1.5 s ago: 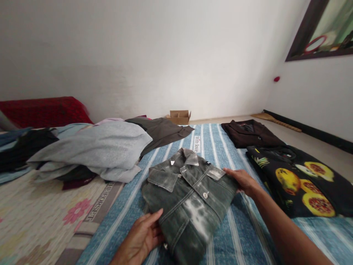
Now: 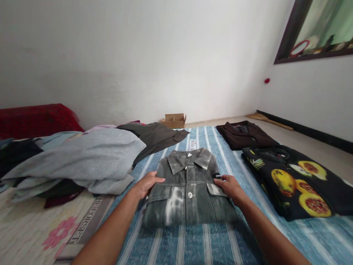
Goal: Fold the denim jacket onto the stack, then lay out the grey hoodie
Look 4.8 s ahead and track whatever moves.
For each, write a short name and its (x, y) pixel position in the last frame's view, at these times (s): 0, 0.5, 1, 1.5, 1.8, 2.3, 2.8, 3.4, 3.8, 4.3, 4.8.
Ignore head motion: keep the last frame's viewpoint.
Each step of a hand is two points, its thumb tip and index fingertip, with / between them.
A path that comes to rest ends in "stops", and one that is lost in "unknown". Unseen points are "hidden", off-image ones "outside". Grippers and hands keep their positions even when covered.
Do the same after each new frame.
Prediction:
left hand: (169, 181)/(168, 178) (163, 179)/(160, 170) (172, 169)/(172, 169) (186, 168)/(187, 169) (184, 168)/(185, 166) (185, 169)/(184, 166) (183, 171)/(184, 169) (184, 170)/(185, 170) (188, 163)/(191, 163) (194, 155)/(195, 155) (195, 159)/(196, 157)
right hand: (214, 181)/(215, 184) (214, 179)/(216, 184) (213, 178)/(216, 183) (213, 179)/(215, 183) (213, 179)/(215, 183) (214, 169)/(217, 165) (206, 163)/(200, 161) (201, 166)/(198, 167) (201, 165)/(199, 168) (199, 165)/(198, 167) (203, 169)/(199, 169)

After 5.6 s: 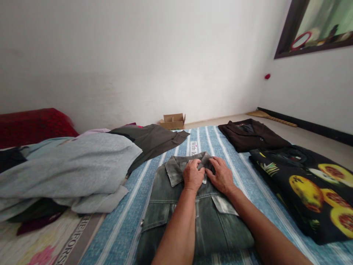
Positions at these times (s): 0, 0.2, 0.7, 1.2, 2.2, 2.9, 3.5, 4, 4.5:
green tie-dye denim jacket: (195, 209) (195, 208) (195, 208) (195, 208) (195, 209) (190, 200) (187, 190) stops
left hand: (201, 169)/(201, 162) (201, 169)/(201, 167) (202, 169)/(200, 169) (201, 169)/(201, 168) (203, 169)/(203, 162) (201, 160)/(202, 161) (201, 156)/(200, 156) stops

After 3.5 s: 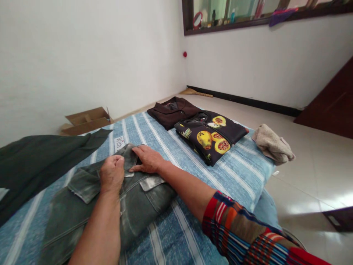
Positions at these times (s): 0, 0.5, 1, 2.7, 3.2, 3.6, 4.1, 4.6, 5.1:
green tie-dye denim jacket: (113, 204) (110, 202) (110, 202) (111, 204) (112, 204) (112, 204) (112, 204) (117, 208) (121, 211)
right hand: (128, 172)/(132, 154) (131, 165)/(132, 157) (128, 169)/(132, 158) (123, 173)/(131, 160) (123, 173)/(132, 161) (122, 174)/(132, 161) (123, 176)/(132, 162) (126, 180)/(131, 163) (129, 183)/(133, 168)

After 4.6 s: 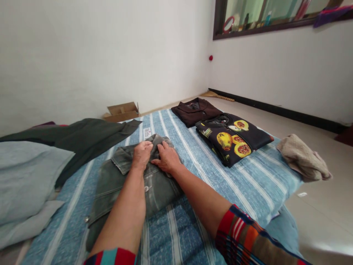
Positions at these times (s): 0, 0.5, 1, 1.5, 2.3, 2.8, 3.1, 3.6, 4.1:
green tie-dye denim jacket: (142, 183) (144, 187) (148, 187) (152, 188) stops
left hand: (153, 145)/(152, 144) (151, 148)/(148, 143) (135, 150)/(137, 146) (134, 171)/(140, 165) (137, 167)/(141, 168) (138, 166)/(143, 166) (137, 165)/(142, 166) (140, 169)/(139, 171) (138, 169)/(140, 169)
right hand: (151, 161)/(156, 148) (153, 165)/(157, 154) (155, 166)/(158, 152) (156, 167)/(153, 157) stops

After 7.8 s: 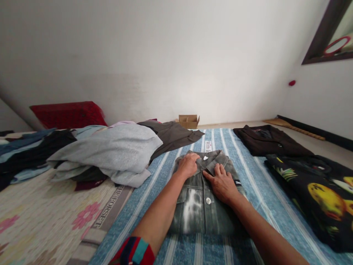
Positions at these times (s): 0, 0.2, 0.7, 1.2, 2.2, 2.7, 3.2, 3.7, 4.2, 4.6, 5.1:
left hand: (193, 164)/(201, 160) (197, 164)/(202, 164) (197, 163)/(201, 164) (197, 172)/(200, 171) (200, 174)/(200, 174) (202, 176)/(204, 173) (202, 176)/(205, 175) stops
right hand: (212, 179)/(203, 171) (212, 180)/(203, 171) (212, 180)/(203, 171) (212, 180)/(203, 171) (211, 177)/(203, 170) (213, 176)/(208, 168) (213, 177)/(209, 172) (212, 177)/(211, 178) (209, 165)/(209, 170) (208, 169)/(209, 169) (206, 170)/(207, 166)

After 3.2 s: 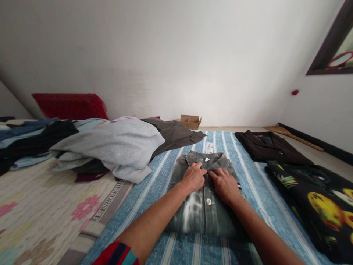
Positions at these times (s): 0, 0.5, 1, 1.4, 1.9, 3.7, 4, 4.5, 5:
right hand: (214, 178)/(209, 173) (213, 178)/(212, 179) (210, 166)/(210, 171) (209, 170)/(210, 170) (207, 171)/(208, 167) (198, 169)/(199, 166) (199, 171)/(202, 169) (204, 170)/(209, 170) (201, 172)/(207, 170)

